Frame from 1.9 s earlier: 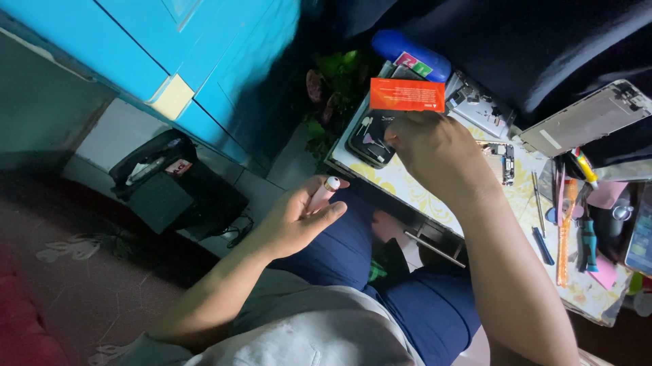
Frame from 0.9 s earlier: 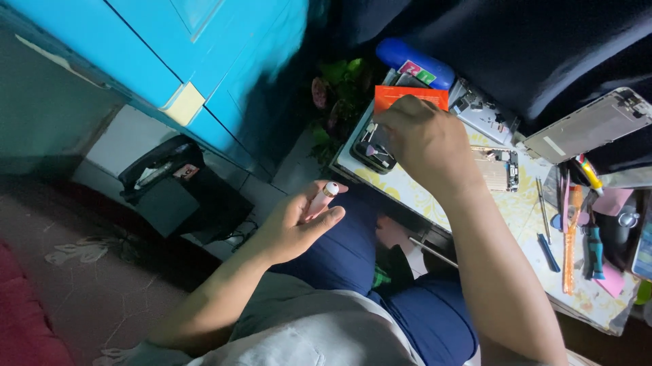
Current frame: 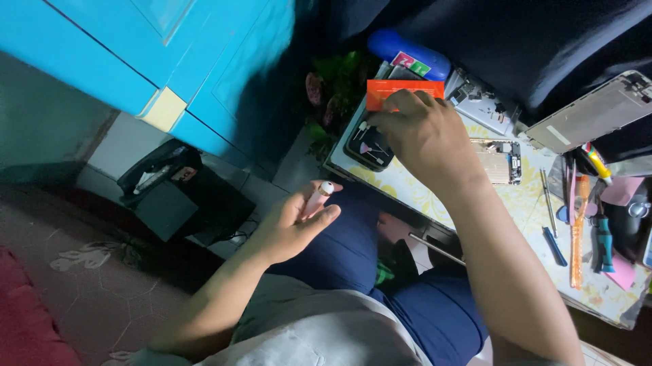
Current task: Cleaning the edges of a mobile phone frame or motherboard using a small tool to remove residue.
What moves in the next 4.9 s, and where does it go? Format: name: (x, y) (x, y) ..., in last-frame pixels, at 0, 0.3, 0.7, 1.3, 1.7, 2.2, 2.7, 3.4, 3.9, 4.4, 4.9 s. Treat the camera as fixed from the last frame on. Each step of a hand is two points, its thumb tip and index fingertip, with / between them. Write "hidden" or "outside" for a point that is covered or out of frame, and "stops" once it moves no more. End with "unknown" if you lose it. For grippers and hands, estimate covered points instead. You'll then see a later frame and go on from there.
small pink cylindrical tool: (317, 199) (316, 198) (340, 207) (373, 250) (387, 302) (411, 304) (424, 312) (435, 314) hidden hidden hidden
left hand: (341, 208)/(337, 192) (341, 211)/(334, 196) (358, 214)/(361, 197) (377, 263)/(393, 230) (401, 309)/(370, 312) (428, 315)/(412, 317) (437, 324)/(432, 316) (450, 318)/(428, 323) (478, 327)/(454, 346) (534, 290)/(475, 317) (499, 268)/(481, 277)
right hand: (387, 127)/(380, 127) (386, 129)/(384, 132) (393, 179)/(396, 173) (415, 253)/(414, 258) (427, 315)/(419, 307) (452, 323)/(441, 319) (451, 330)/(449, 319) (451, 306)/(463, 318) (483, 358)/(500, 348) (513, 315)/(535, 307) (529, 288)/(529, 278)

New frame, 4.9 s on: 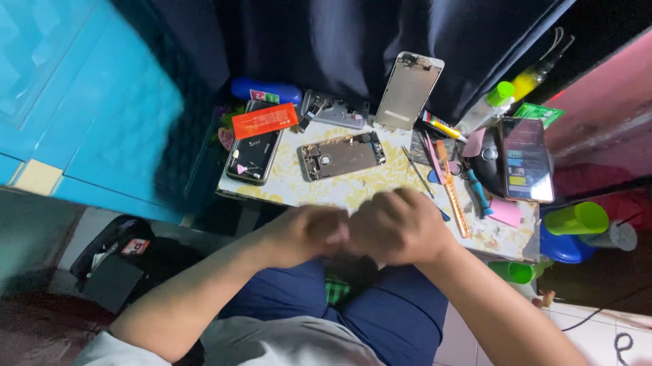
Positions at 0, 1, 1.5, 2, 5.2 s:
small pink cylindrical tool: hidden hidden (293, 212) (235, 218) (291, 198)
tall lime green plastic cup: (576, 220) (576, 220) (576, 220) (584, 219) outside
left hand: (350, 228)/(345, 242) (340, 227)/(327, 230) (306, 215)/(296, 225) (246, 211)/(233, 216) (301, 199)/(300, 211)
right hand: (351, 232)/(367, 227) (349, 215)/(364, 227) (551, 277)/(541, 279) (563, 220)/(553, 221) outside

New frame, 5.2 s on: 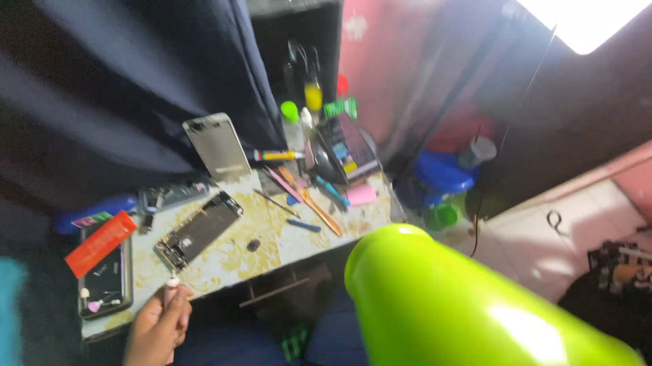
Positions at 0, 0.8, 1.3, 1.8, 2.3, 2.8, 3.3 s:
small pink cylindrical tool: (171, 295) (164, 312) (174, 310) (187, 309) outside hidden hidden
tall lime green plastic cup: (464, 305) (446, 170) (448, 156) (410, 167) stops
left hand: (182, 289)/(190, 300) (177, 311)/(186, 318) unknown
right hand: (509, 322)/(472, 354) (440, 187)/(437, 189) (437, 177)/(432, 172) (432, 235)/(432, 232) outside/(238, 349) (198, 338)/(235, 325) (149, 323)/(197, 309)

